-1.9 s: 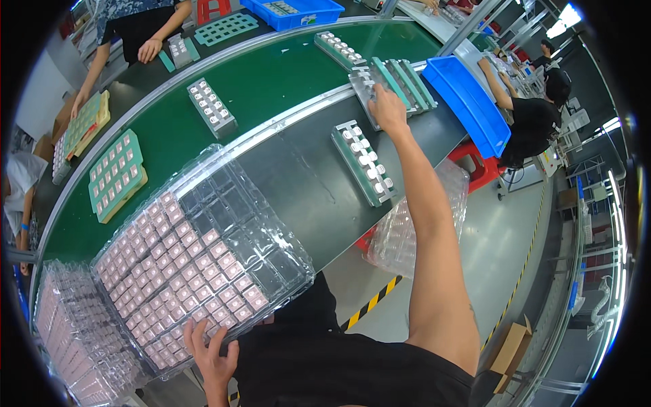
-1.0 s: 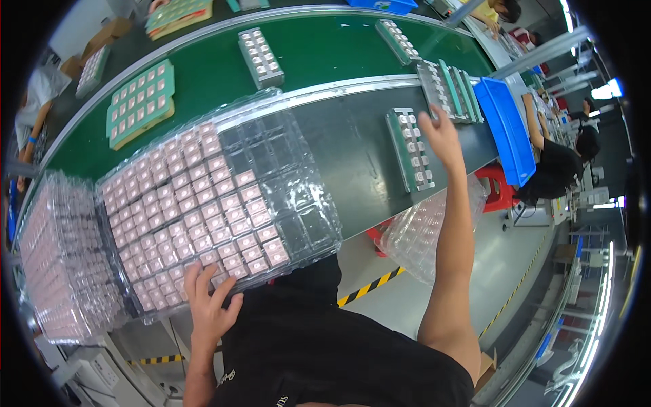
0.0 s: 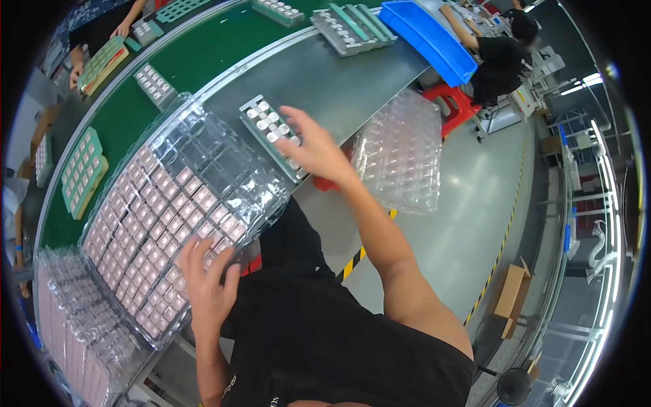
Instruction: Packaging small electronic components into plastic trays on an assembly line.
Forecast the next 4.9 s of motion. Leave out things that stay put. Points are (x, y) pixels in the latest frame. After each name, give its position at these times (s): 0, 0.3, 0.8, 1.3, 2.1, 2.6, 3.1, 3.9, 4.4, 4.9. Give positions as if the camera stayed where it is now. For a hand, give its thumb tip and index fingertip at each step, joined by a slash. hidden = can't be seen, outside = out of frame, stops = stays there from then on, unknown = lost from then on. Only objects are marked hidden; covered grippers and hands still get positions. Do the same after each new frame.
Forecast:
green retaining strip: (264, 143) (270, 145) (270, 145) (268, 145) (274, 154) (231, 122) (225, 113) (369, 14) (381, 26) hidden
green retaining strip: (287, 126) (293, 130) (293, 130) (296, 126) (297, 114) (292, 80) (233, 110) (375, 15) (388, 29) hidden
left hand: (231, 268)/(228, 252) (278, 204)/(277, 190) (278, 158)/(272, 155) (280, 146)/(263, 147) (276, 135)/(267, 136) (240, 123)/(244, 134) (235, 119)/(250, 125) (217, 188)/(222, 173) (209, 198)/(214, 185) (202, 192)/(207, 191)
right hand: (284, 142)/(288, 110) (316, 146)/(311, 141) (310, 139)/(306, 141) (311, 143)/(312, 144) (317, 135)/(317, 138) (317, 107)/(309, 100) (271, 138)/(265, 117) (363, 22)/(363, 17) (355, 27)/(362, 18) (376, 26)/(379, 18)

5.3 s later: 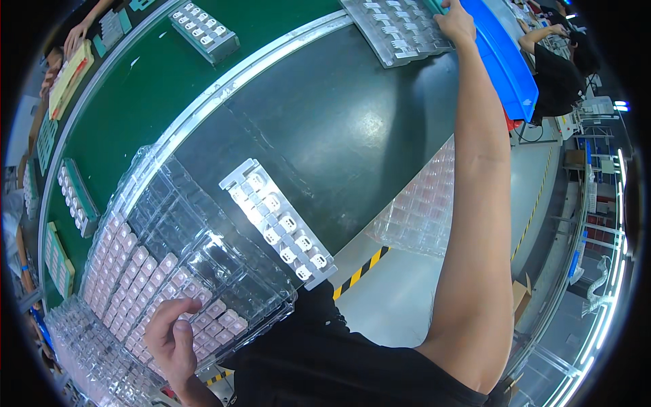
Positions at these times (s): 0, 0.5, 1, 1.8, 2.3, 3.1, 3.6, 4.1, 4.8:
bunch of green strips: (439, 9) (456, 0) (402, 43) (349, 20) (351, 16) (356, 48) stops
small pink component: hidden hidden hidden hidden hidden (330, 227) (347, 181) (347, 151) (159, 208)
small pink component: hidden hidden hidden hidden (295, 286) (289, 292) (297, 246) (151, 249) (135, 285)
left hand: (183, 321)/(187, 304) (178, 333)/(183, 313) (181, 361)/(181, 341) (180, 365)/(181, 347) (179, 370)/(179, 354) (300, 286)/(299, 272) (311, 250)/(311, 238) (152, 242)/(149, 233) (149, 282)/(148, 274)
right hand: (442, 13)/(447, 2) (447, 7)/outside (365, 69)/(392, 47) (361, 41)/(370, 31) (358, 35)/(357, 6) (326, 227)/(330, 218) (357, 178)/(354, 169) (361, 151)/(359, 141) (160, 201)/(149, 192)

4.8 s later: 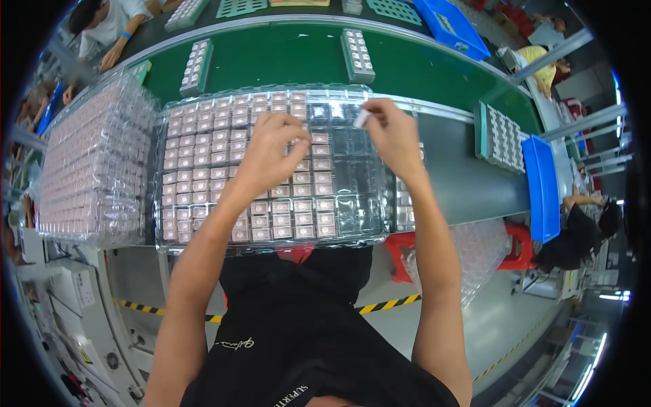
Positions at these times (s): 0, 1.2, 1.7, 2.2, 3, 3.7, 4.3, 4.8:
small pink component: (362, 118) (329, 122) hidden hidden hidden hidden hidden hidden
left hand: (300, 145)/(303, 141) (272, 203)/(275, 201) (301, 196)/(303, 194) (409, 207)/(407, 201) (417, 201)/(416, 199) (419, 197)/(419, 194) (409, 188)/(417, 175) (266, 102)/(266, 95)
right hand: (371, 116)/(366, 106) (333, 121)/(330, 120) (423, 132)/(423, 127) (429, 187)/(428, 184) (430, 191)/(427, 191) (429, 192)/(430, 189) (436, 190)/(431, 184) (423, 186)/(421, 182)

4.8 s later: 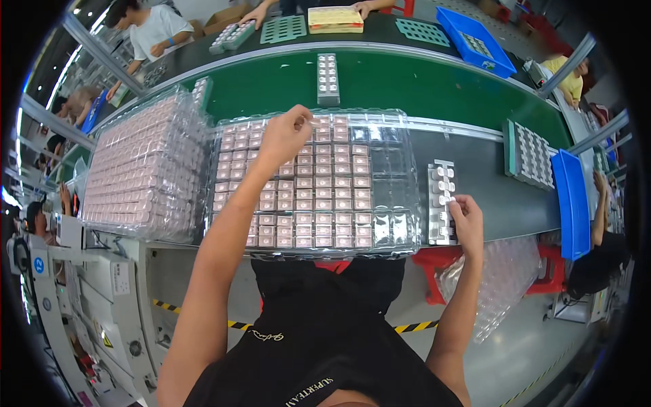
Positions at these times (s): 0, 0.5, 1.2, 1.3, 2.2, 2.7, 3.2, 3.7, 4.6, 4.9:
small pink component: (451, 200) (455, 203) (460, 205) (463, 208) (468, 177) (354, 117) (361, 115) (358, 123) stops
left hand: (309, 123)/(309, 118) (335, 122)/(335, 121) (340, 116)/(341, 117) (353, 120)/(353, 121) (354, 131)/(354, 134) (275, 172)/(279, 166) (217, 219)/(218, 212) (219, 224)/(219, 216) (354, 231)/(358, 226) (413, 209)/(417, 205)
right hand: (452, 203)/(452, 199) (454, 205)/(453, 202) (467, 206)/(460, 200) (469, 209)/(462, 202) (474, 175)/(468, 163) (358, 117)/(355, 114) (365, 118)/(370, 113) (367, 122)/(361, 106) (460, 186)/(460, 187) (470, 176)/(465, 171)

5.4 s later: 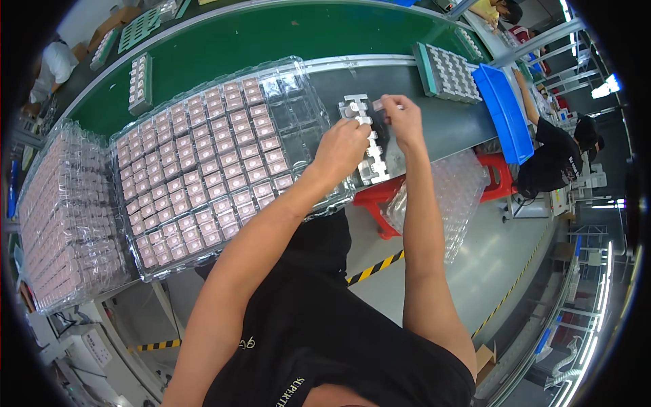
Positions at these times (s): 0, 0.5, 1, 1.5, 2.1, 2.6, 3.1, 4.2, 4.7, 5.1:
small pink component: (377, 105) (322, 177) (313, 198) stops
small pink component: hidden (355, 123) (355, 123) (355, 123) (355, 123) (355, 123) (354, 110) (367, 124) (291, 150) (301, 158)
small pink component: (352, 109) (352, 109) (352, 109) (352, 109) (352, 109) (352, 109) (349, 102) (348, 111) (284, 115) (297, 132)
left hand: (363, 138)/(361, 136) (306, 205)/(308, 200) (297, 207)/(296, 204) (308, 164)/(308, 160) (284, 162)/(284, 156) (295, 177)/(296, 174) (350, 110)/(353, 104) (340, 121)/(340, 114) (297, 119)/(288, 115) (303, 133)/(290, 128)
right hand: (379, 97)/(377, 99) (325, 181)/(324, 169) (312, 186)/(305, 184) (347, 168)/(344, 152) (311, 175)/(295, 164) (366, 141)/(367, 135) (359, 116)/(363, 110) (367, 127)/(373, 122) (302, 154)/(297, 148) (325, 147)/(322, 140)

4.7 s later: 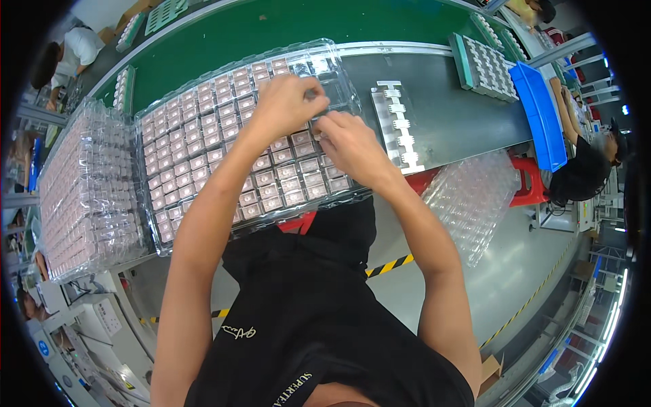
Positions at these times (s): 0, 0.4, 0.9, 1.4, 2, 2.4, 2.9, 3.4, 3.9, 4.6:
metal fixture plate: (398, 127) (398, 127) (399, 118) (512, 80) (515, 74) hidden hidden hidden hidden (511, 73)
loaded fixture with green strips: (124, 90) (124, 90) (124, 90) (124, 90) (124, 90) hidden hidden hidden (163, 54) (412, 92)
small pink component: (318, 132) (328, 141) hidden hidden hidden hidden hidden hidden hidden hidden
small pink component: (313, 97) (327, 114) hidden hidden hidden hidden hidden hidden hidden hidden
left hand: (326, 101)/(318, 97) (332, 116)/(319, 111) (325, 131)/(321, 126) (312, 141)/(316, 122) (288, 156)/(294, 134) (177, 232)/(169, 223) (173, 273)/(170, 267) (186, 275)/(187, 273) (195, 266)/(196, 262) (204, 249)/(206, 244)
right hand: (330, 138)/(325, 131) (354, 132)/(352, 125) (395, 145)/(414, 121) (512, 95)/(519, 87) (518, 75)/(527, 71) (239, 17)/(231, 7) (117, 91)/(102, 94) (110, 108)/(102, 109) (190, 48)/(181, 34) (404, 98)/(427, 84)

